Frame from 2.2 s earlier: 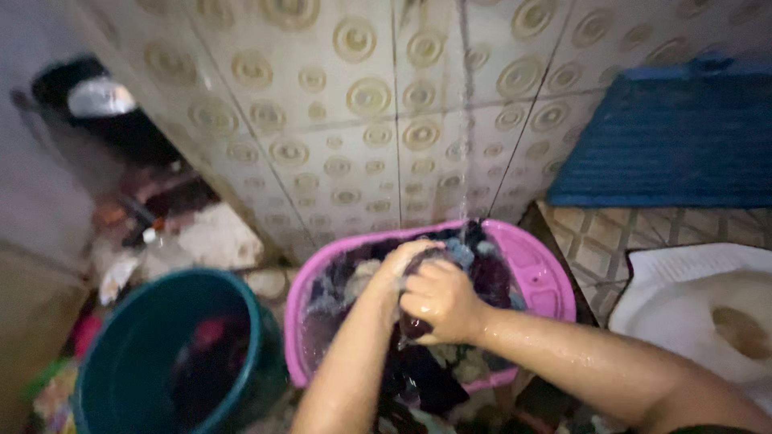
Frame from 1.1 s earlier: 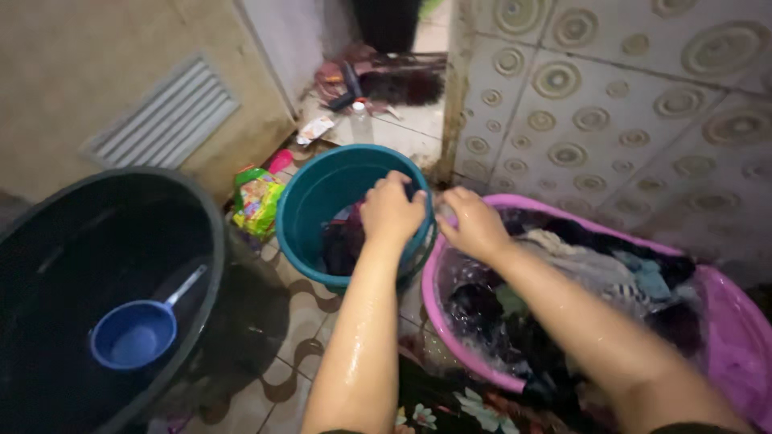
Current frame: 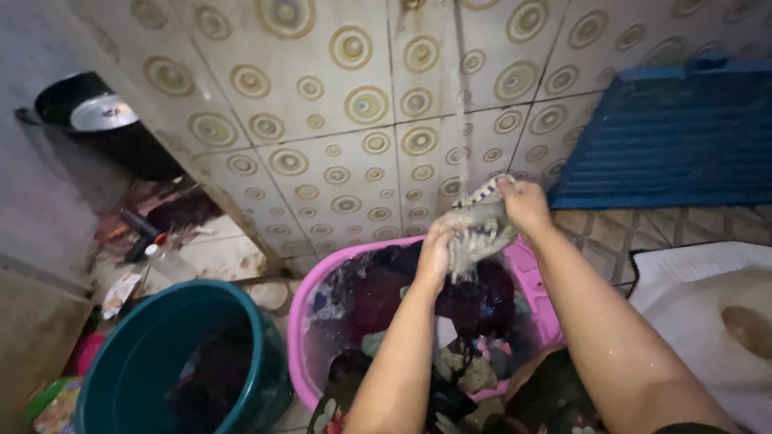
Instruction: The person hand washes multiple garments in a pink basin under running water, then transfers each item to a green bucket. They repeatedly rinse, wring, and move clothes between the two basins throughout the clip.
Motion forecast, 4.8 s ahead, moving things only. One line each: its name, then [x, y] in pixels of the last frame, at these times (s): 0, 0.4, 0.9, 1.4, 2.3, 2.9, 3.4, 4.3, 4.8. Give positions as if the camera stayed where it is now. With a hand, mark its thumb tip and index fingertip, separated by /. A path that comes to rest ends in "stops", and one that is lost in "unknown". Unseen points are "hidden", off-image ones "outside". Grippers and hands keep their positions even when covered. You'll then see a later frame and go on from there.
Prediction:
beige patterned cloth: [478, 227] [468, 246] [441, 243] [467, 247] [457, 255] [472, 245] [465, 239] [228, 326] [219, 362]
left hand: [452, 233]/[454, 216] [432, 230]/[449, 225] [438, 233]/[451, 229] [462, 239]/[449, 210] [442, 237]/[456, 232] [453, 228]/[464, 216] [456, 231]/[470, 240] [178, 341]/[147, 335] [279, 328]/[258, 318]
right hand: [498, 183]/[499, 195] [482, 198]/[478, 199] [433, 259]/[439, 266] [474, 233]/[467, 225] [453, 224]/[454, 218] [468, 216]/[473, 214] [467, 237]/[473, 229] [239, 298]/[238, 296] [349, 389]/[342, 369]

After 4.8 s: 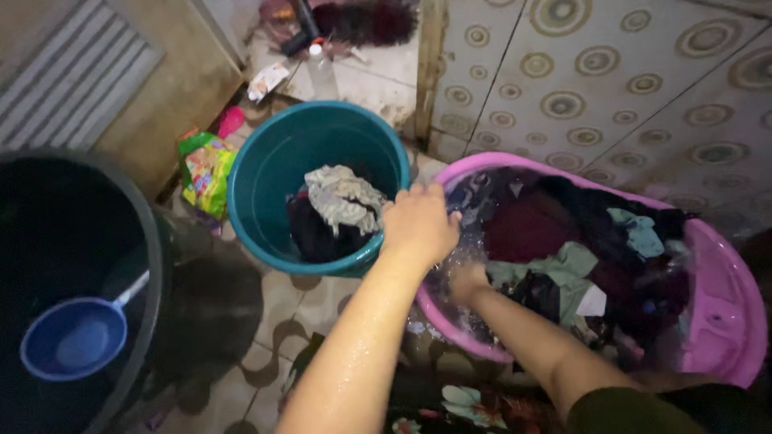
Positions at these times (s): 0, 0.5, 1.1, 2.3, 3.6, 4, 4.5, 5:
dark navy garment: hidden [511, 221] outside outside [567, 241] [595, 247] [527, 199] [575, 231]
left hand: [457, 220]/[433, 194] [501, 264]/[500, 191] [687, 287]/[679, 239] [748, 196]/[737, 181] [575, 185]/[585, 174] [626, 195]/[638, 190] [561, 121]/[600, 128] [571, 264]/[582, 216]
right hand: [451, 294]/[449, 272] [521, 211]/[519, 203] outside outside [630, 235]/[620, 223] [605, 260]/[596, 255] [717, 224]/[716, 219] [649, 241]/[648, 219]

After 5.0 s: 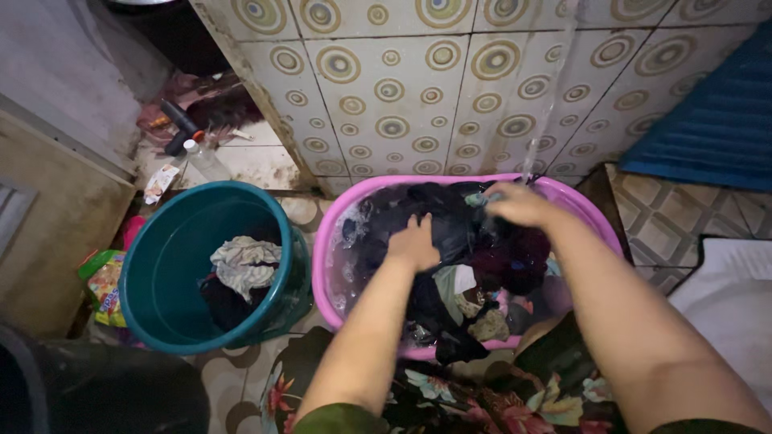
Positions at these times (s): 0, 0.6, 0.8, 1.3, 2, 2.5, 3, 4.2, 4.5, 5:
dark navy garment: [432, 223] [439, 223] [432, 217] [373, 210] [343, 200] [463, 237] [615, 147] [577, 155] [534, 163] [476, 227]
left hand: [432, 250]/[428, 210] [415, 190]/[415, 181] [397, 177]/[401, 172] [295, 176]/[310, 167] [245, 185]/[272, 182] [457, 206]/[480, 182] [536, 217]/[525, 164] [553, 230]/[553, 207] [488, 169]/[485, 141] [476, 214]/[471, 164]
right hand: [489, 210]/[487, 193] [498, 198]/[499, 196] [506, 187]/[505, 183] [547, 203]/[549, 201] [478, 239]/[474, 238] [487, 245]/[473, 160] [683, 93]/[689, 77] [657, 101]/[658, 93] [602, 137]/[596, 148] [457, 226]/[428, 229]

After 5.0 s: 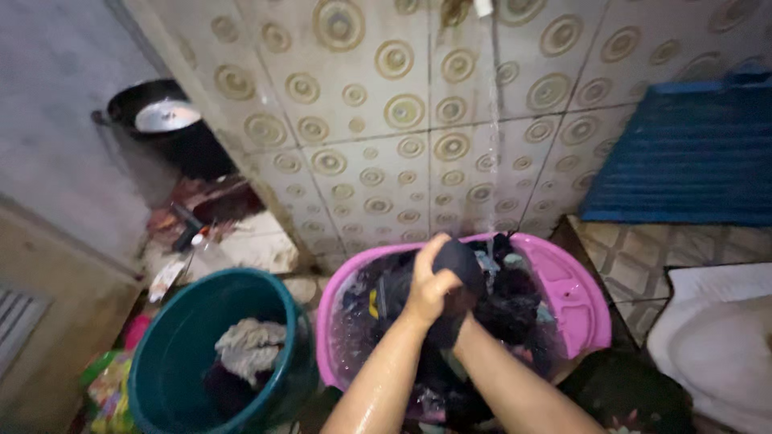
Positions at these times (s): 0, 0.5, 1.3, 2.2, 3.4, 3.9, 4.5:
dark navy garment: [456, 283] [370, 330] [227, 324] [249, 368] stops
large maroon garment: [393, 297] [393, 297] [393, 297] [393, 297] [493, 291] [551, 201] [467, 306]
left hand: [451, 271]/[442, 231] [368, 277]/[384, 273] [193, 314]/[170, 297] [346, 275]/[330, 274] [475, 249]/[480, 230] [507, 261]/[487, 216] [454, 308]/[445, 261]
right hand: [437, 282]/[415, 288] [375, 392]/[364, 370] [235, 363]/[215, 328] [343, 316]/[347, 311] [474, 268]/[463, 214] [618, 158]/[614, 128] [490, 294]/[492, 291]

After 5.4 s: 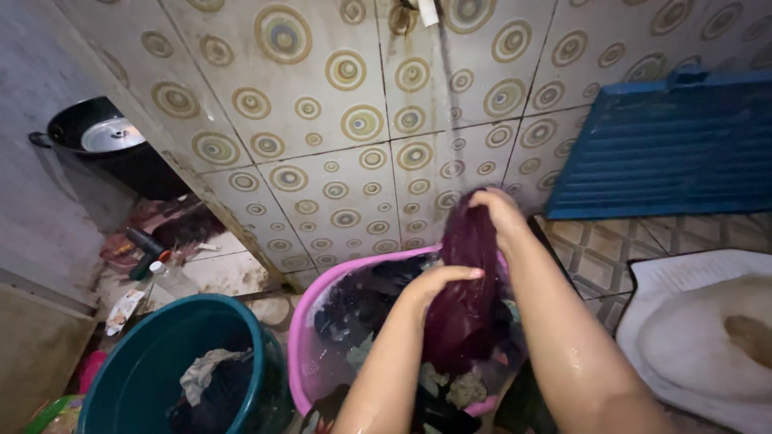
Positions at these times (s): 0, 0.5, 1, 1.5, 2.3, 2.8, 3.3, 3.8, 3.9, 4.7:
large maroon garment: [464, 283] [462, 290] [469, 304] [465, 298] [438, 325] [363, 258] [380, 264] [378, 289] [365, 285] [376, 249]
left hand: [468, 270]/[477, 261] [456, 255]/[487, 261] [468, 263]/[480, 266] [443, 267]/[487, 281] [413, 261]/[427, 241] [398, 243]/[396, 239] [385, 265]/[393, 251] [386, 270]/[399, 255] [374, 260]/[385, 247] [386, 255]/[376, 237]
right hand: [477, 199]/[474, 194] [468, 205]/[448, 208] [455, 226]/[457, 223] [511, 216]/[446, 200] [384, 275]/[385, 248] [398, 259]/[437, 229] [388, 328]/[372, 309] [395, 273]/[383, 262] [413, 240]/[405, 260] [466, 218]/[451, 217]

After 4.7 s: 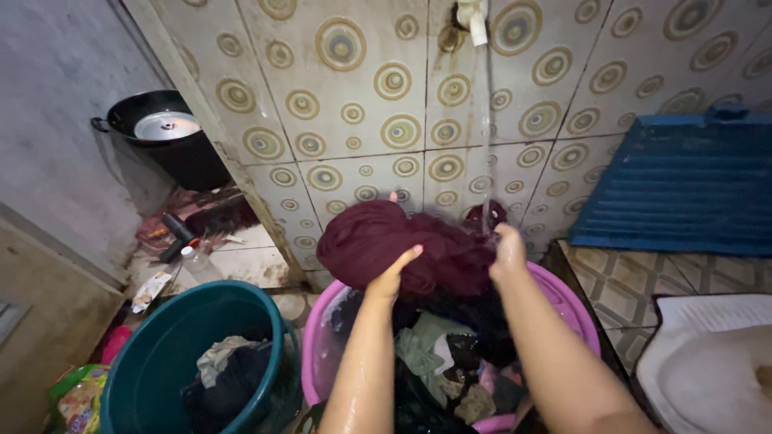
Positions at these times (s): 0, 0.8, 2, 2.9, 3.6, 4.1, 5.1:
large maroon garment: [404, 247] [388, 266] [291, 300] [226, 365] stops
dark purple garment: hidden hidden hidden [354, 298] [366, 271] [450, 290] [491, 272]
left hand: [416, 252]/[407, 235] [429, 261]/[414, 240] [285, 321]/[281, 325] [313, 322]/[297, 323] [372, 309]/[347, 257] [405, 271]/[409, 258] [474, 248]/[468, 241]
right hand: [495, 225]/[480, 223] [419, 272]/[382, 289] [290, 388]/[292, 375] [363, 367]/[354, 348] [377, 236]/[389, 241] [496, 283]/[500, 259] [530, 205]/[526, 203]

